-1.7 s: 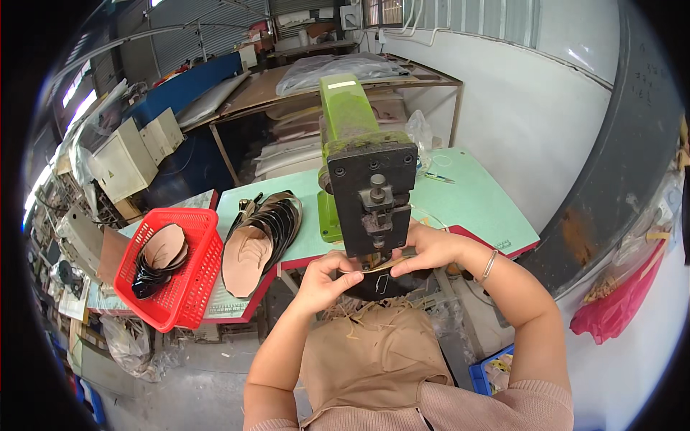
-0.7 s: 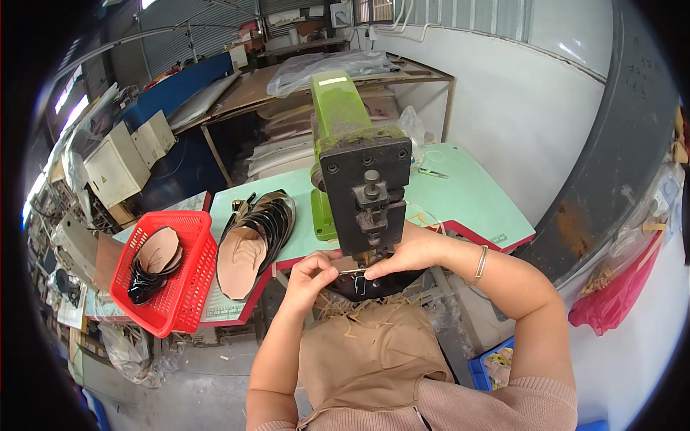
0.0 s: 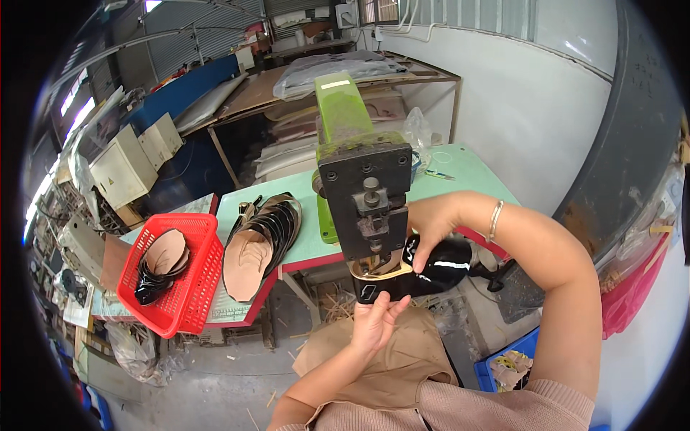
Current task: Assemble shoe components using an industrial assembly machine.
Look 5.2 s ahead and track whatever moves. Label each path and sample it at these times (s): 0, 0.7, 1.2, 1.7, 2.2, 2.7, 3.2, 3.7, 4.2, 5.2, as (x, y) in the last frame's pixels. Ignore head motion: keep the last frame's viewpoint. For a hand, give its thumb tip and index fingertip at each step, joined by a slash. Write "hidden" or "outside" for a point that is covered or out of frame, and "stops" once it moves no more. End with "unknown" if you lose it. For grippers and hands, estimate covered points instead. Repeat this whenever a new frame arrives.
black patent shoe upper: (412, 274) (412, 266) (387, 276) (383, 274) (371, 281) (356, 283) (370, 292) (381, 298) (380, 293) (372, 292)
left hand: (384, 292)/(382, 275) (388, 290)/(396, 280) (372, 289)/(373, 272) (342, 280)/(343, 264) (366, 282)/(352, 258) (354, 270)/(349, 252) (351, 283)/(345, 265) (358, 278)/(350, 274) (364, 278)/(354, 281) (354, 275)/(349, 279)
right hand: (418, 271)/(402, 249) (429, 264)/(402, 241) (410, 253)/(368, 237) (395, 270)/(358, 248) (391, 277)/(370, 254) (378, 281)/(389, 267) (379, 281)/(381, 246) (371, 288)/(362, 249) (400, 272)/(389, 266) (377, 269)/(375, 258)

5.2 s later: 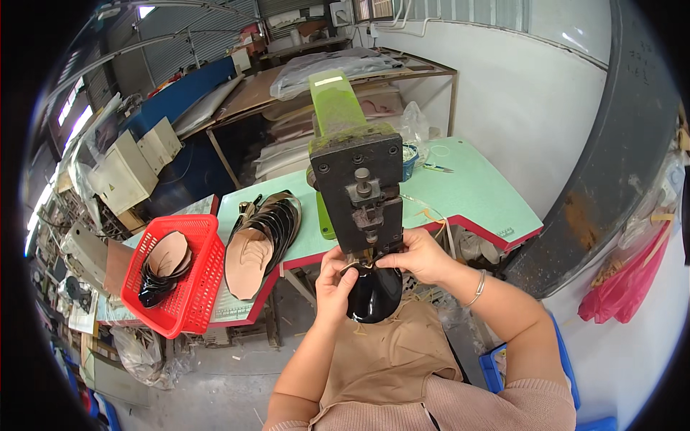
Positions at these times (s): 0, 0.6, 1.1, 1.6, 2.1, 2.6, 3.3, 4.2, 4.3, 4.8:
black patent shoe upper: (373, 287) (363, 284) (338, 273) (344, 285) (353, 280) (335, 278) (348, 282) (343, 333) (342, 335) (330, 330)
left hand: (354, 270)/(350, 274) (346, 257)/(355, 246) (329, 242)/(329, 247) (340, 260)/(337, 261) (342, 253)/(342, 255) (320, 256)/(322, 257) (325, 257)/(326, 260) (326, 327)/(328, 324) (325, 330)/(327, 326) (318, 362)/(315, 342)
right hand: (378, 263)/(375, 252) (376, 271)/(382, 253) (349, 284)/(347, 280) (391, 267)/(380, 236) (399, 266)/(393, 252) (375, 283)/(367, 249) (389, 270)/(382, 247) (372, 326)/(378, 309) (370, 326)/(373, 308) (331, 291)/(329, 293)

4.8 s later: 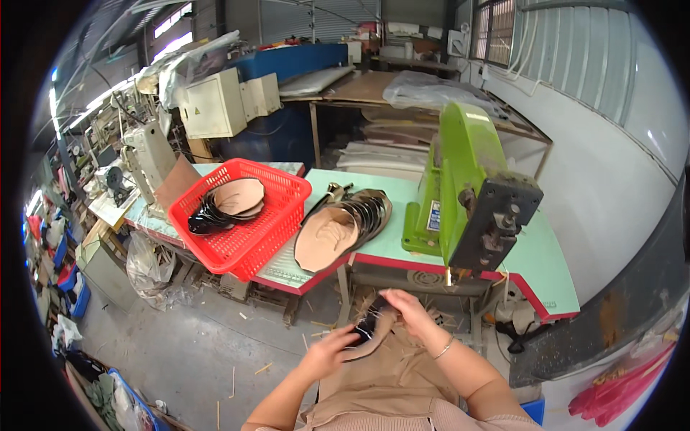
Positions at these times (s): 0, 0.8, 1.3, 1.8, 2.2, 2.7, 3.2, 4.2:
large stack of black shoe uppers: (342, 227) (343, 230) (288, 195) (245, 228) stops
small stack of black shoe uppers: (227, 205) (227, 205) (227, 205) (231, 205) (232, 210) (183, 187) (398, 367) (403, 364)
left hand: (342, 351)/(351, 332) (374, 252)/(359, 231) (331, 221)/(327, 208) (238, 210)/(245, 203) (226, 226)/(224, 227) (211, 207)/(193, 190) (394, 389)/(400, 376) (400, 349)/(405, 333)
right hand: (387, 293)/(382, 293) (385, 205)/(391, 212) (346, 176)/(329, 177) (329, 264)/(332, 264) (327, 276)/(325, 270) (308, 279)/(311, 260) (430, 366)/(425, 368) (412, 356)/(415, 349)

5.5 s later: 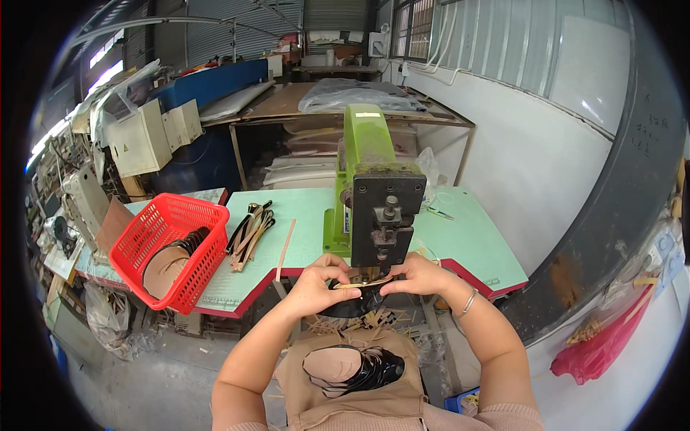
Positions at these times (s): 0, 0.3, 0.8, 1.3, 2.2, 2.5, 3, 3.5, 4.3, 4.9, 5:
black patent shoe upper: (354, 298) (349, 299) (348, 299) (353, 298) (361, 289) (367, 293) (367, 294) (382, 290) (379, 289) (401, 280) (401, 279)
left hand: (357, 297)/(347, 288) (346, 296)/(338, 289) (344, 294)/(337, 289) (359, 295)/(353, 288) (339, 286)/(333, 282) (351, 295)/(344, 286) (342, 283)/(336, 283) (354, 289)/(346, 286) (365, 299)/(367, 287) (378, 302)/(382, 289) (378, 300)/(382, 287)
right hand: (383, 294)/(383, 281) (376, 293)/(369, 280) (374, 288)/(367, 273) (373, 291)/(368, 266) (371, 291)/(366, 267) (362, 292)/(359, 259) (370, 291)/(367, 268) (390, 291)/(406, 277) (389, 301)/(385, 274) (414, 283)/(397, 260) (415, 280)/(393, 256)

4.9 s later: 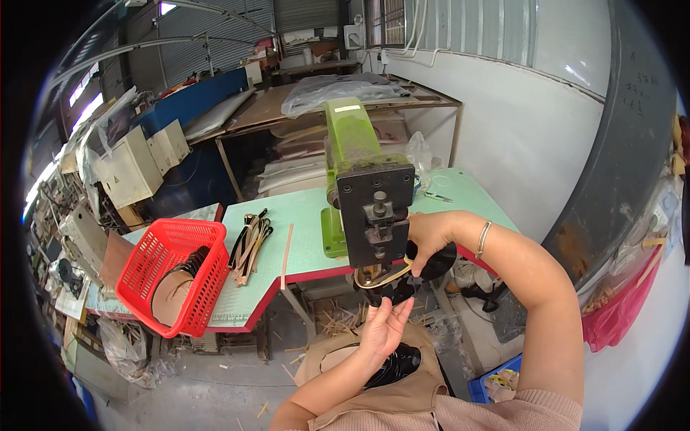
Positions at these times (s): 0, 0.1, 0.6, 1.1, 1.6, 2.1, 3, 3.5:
black patent shoe upper: (404, 274) (404, 273) (390, 277) (380, 287) (374, 286) (359, 282) (367, 304) (383, 307)
left hand: (384, 299)/(386, 285) (384, 298)/(386, 284) (353, 297)/(356, 281) (355, 299)/(355, 283) (361, 292)/(354, 281) (352, 285)/(347, 272) (343, 290)/(341, 285) (362, 291)/(355, 289)
right hand: (418, 275)/(398, 254) (419, 272)/(393, 250) (396, 284)/(368, 261) (380, 296)/(351, 258) (385, 276)/(367, 259) (383, 283)/(379, 269) (372, 294)/(377, 271) (373, 294)/(365, 258)

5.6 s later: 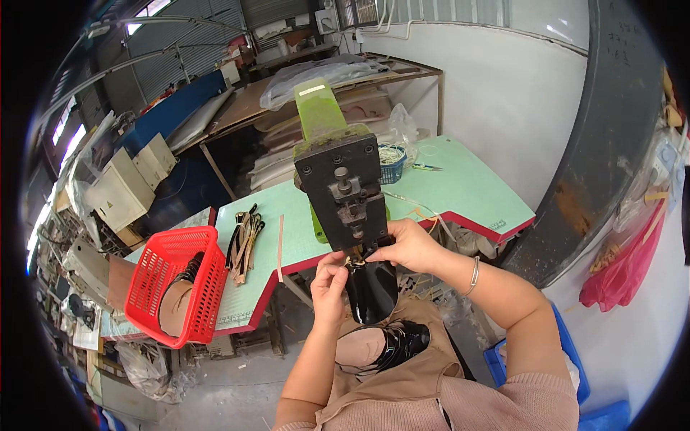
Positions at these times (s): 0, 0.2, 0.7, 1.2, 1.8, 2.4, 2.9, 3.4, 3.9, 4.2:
black patent shoe upper: (371, 286) (363, 285) (352, 279) (330, 275) (339, 276) (342, 273) (336, 274) (336, 285) (331, 325) (328, 314)
left hand: (345, 269)/(347, 276) (337, 264)/(343, 270) (340, 251)/(353, 247) (318, 243)/(330, 241) (338, 300)/(335, 275) (353, 280)/(339, 268) (333, 279)/(328, 265) (323, 289)/(320, 277) (318, 331)/(282, 312) (290, 325)/(283, 318)
right hand: (370, 257)/(366, 246) (370, 258)/(372, 249) (372, 269)/(376, 258) (339, 276)/(341, 265) (349, 290)/(348, 274) (393, 270)/(392, 255) (382, 269)/(385, 254) (370, 288)/(382, 270) (367, 303)/(370, 310) (373, 286)/(365, 297)

